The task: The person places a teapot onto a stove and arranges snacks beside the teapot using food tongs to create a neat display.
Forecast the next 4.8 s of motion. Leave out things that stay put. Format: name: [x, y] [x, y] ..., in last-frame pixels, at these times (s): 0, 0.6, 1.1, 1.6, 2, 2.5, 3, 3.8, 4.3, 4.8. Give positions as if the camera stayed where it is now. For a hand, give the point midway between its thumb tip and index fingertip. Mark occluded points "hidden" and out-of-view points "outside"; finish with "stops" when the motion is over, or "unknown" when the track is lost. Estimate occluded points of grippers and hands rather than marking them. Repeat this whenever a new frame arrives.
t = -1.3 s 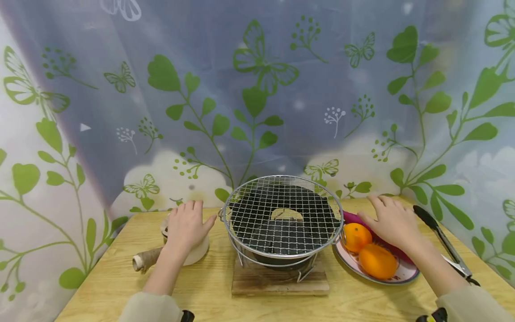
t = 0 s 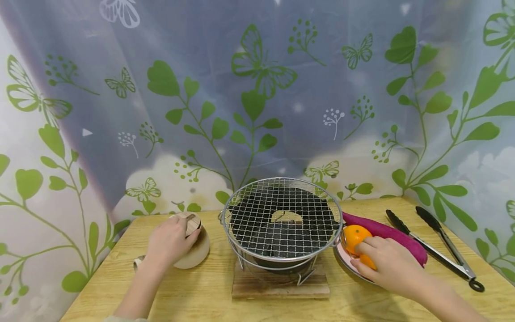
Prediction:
left hand: [195, 227] [183, 237] [176, 249] [171, 253] [168, 254] [166, 255] [169, 255] [168, 250] stops
right hand: [349, 255] [333, 275] [323, 285] [317, 288] [314, 293] stops

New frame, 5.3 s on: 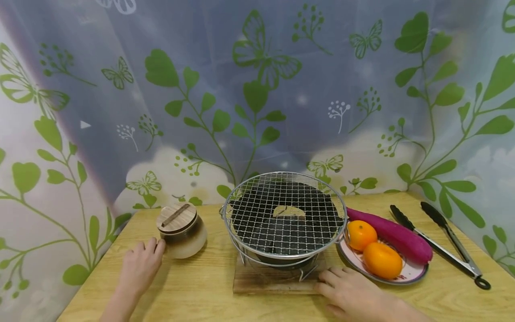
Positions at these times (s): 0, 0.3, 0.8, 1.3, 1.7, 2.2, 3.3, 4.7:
ceramic teapot with wooden lid: [182, 233] [180, 229] [179, 223] [179, 216] [180, 214] [183, 208] [191, 188] [204, 172]
left hand: [164, 242] [161, 242] [161, 234] [159, 228] [160, 225] [160, 219] [168, 200] [178, 187]

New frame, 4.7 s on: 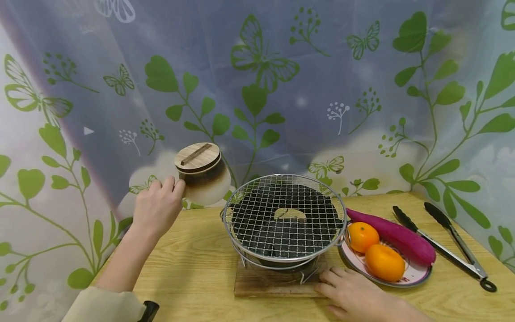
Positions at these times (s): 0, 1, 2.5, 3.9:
ceramic teapot with wooden lid: [204, 175] [226, 174] [253, 177] [257, 177]
left hand: [178, 190] [199, 186] [226, 187] [231, 186]

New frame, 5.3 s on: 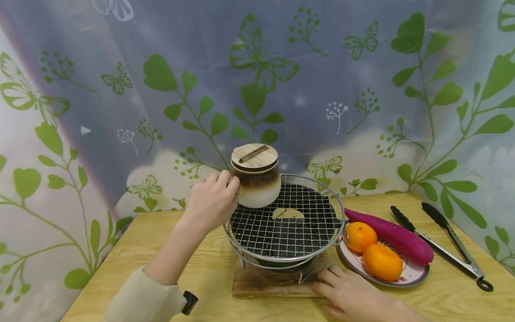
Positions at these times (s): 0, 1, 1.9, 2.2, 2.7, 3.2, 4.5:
left hand: [233, 188] [218, 212] [242, 271] [244, 279] [244, 284] stops
right hand: [314, 290] [313, 290] [315, 291] [316, 291] [326, 285] [345, 260] [401, 219]

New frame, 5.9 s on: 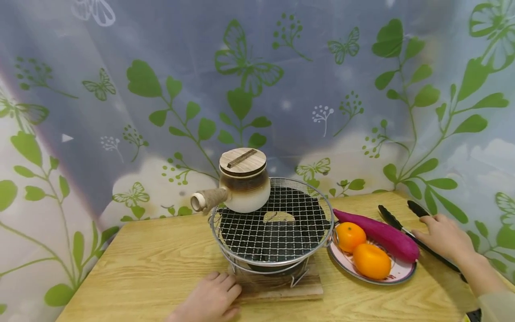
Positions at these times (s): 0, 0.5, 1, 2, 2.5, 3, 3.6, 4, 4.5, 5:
black and steel food tongs: [431, 243] [431, 243] [431, 243] [431, 240] hidden hidden [440, 239] [440, 233] [442, 232] [436, 230]

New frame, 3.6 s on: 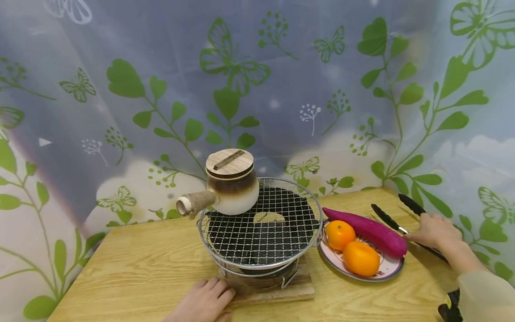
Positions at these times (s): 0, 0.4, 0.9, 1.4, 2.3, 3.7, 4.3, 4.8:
black and steel food tongs: [426, 235] [426, 229] [427, 228] [423, 226] [410, 234] [417, 273] [422, 276] [425, 277]
right hand: [405, 226] [407, 223] [408, 218] [403, 218] [397, 232] [397, 272] [403, 276] [406, 276]

